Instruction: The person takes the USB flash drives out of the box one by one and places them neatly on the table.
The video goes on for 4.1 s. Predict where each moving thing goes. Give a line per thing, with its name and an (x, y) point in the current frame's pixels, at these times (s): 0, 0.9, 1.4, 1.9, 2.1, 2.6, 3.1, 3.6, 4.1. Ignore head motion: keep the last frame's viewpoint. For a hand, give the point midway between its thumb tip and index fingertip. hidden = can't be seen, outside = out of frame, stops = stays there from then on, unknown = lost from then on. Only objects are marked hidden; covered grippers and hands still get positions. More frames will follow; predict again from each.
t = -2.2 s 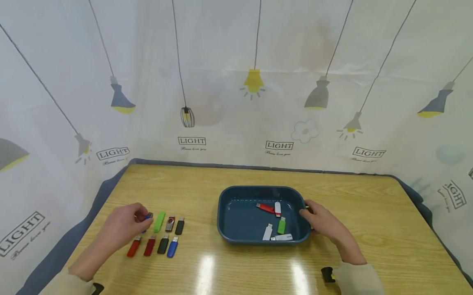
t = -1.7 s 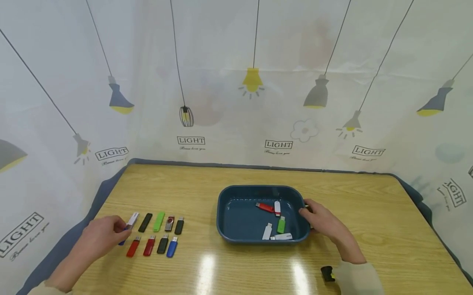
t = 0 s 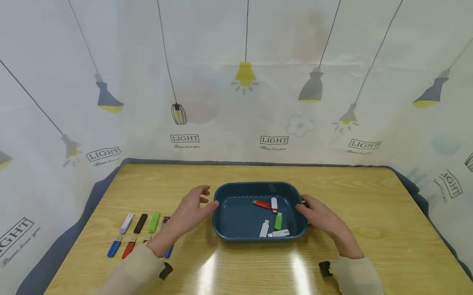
left hand: (214, 192) (218, 199) stops
right hand: (294, 199) (295, 177) (263, 186) (262, 199) (262, 204) (262, 211) (259, 206) (257, 204) (262, 207)

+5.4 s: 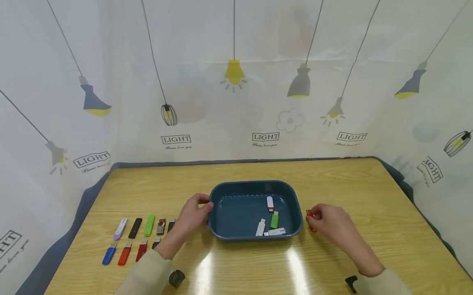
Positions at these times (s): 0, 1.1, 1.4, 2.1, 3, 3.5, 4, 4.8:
white USB flash drive: (261, 228) (261, 228) (261, 228) (261, 228) (261, 228) (255, 222) (253, 222) hidden
right hand: (306, 214) (310, 223) (310, 220) (289, 199) (263, 222) (260, 224) (257, 221) (257, 217)

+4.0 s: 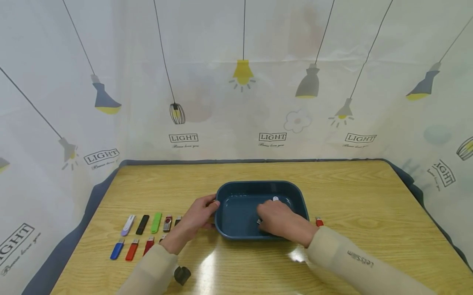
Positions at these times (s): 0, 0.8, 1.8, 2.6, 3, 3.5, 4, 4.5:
white USB flash drive: (259, 221) hidden (291, 213) (322, 213) (326, 219) (331, 225) stops
right hand: (263, 221) (263, 217) (284, 206) (313, 205) (320, 210) (323, 215) (323, 220) (324, 221)

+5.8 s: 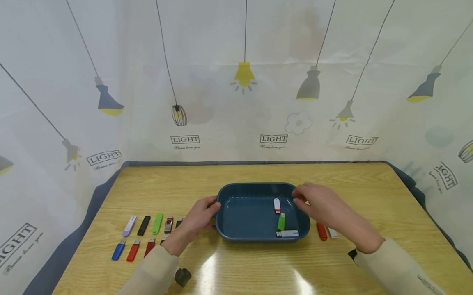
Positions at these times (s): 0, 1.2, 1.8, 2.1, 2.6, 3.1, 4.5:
right hand: (291, 199) (275, 204) (270, 205) (265, 205) (264, 202) (265, 205) (263, 201)

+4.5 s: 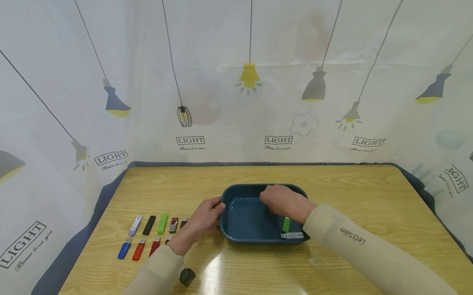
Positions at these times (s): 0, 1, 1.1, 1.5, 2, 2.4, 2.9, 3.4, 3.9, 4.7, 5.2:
white and red USB flash drive: hidden (273, 204) (276, 203) (290, 202) (311, 200) (325, 199) (339, 207) (346, 216) (350, 229) (349, 233) (350, 233)
right hand: (267, 202) (270, 202) (272, 202) (284, 202) (304, 200) (318, 200) (332, 203) (340, 211) (342, 220) stops

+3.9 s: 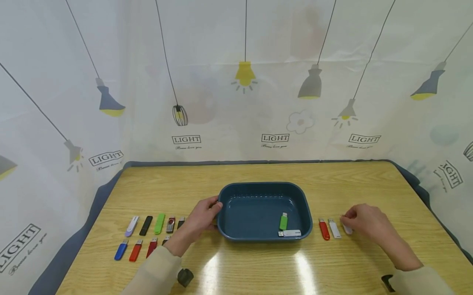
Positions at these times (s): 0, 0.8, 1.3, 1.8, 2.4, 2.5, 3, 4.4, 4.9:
right hand: (338, 217) (337, 219) (337, 220) (338, 220) (336, 210) (335, 207) (315, 196) (278, 211) (277, 214)

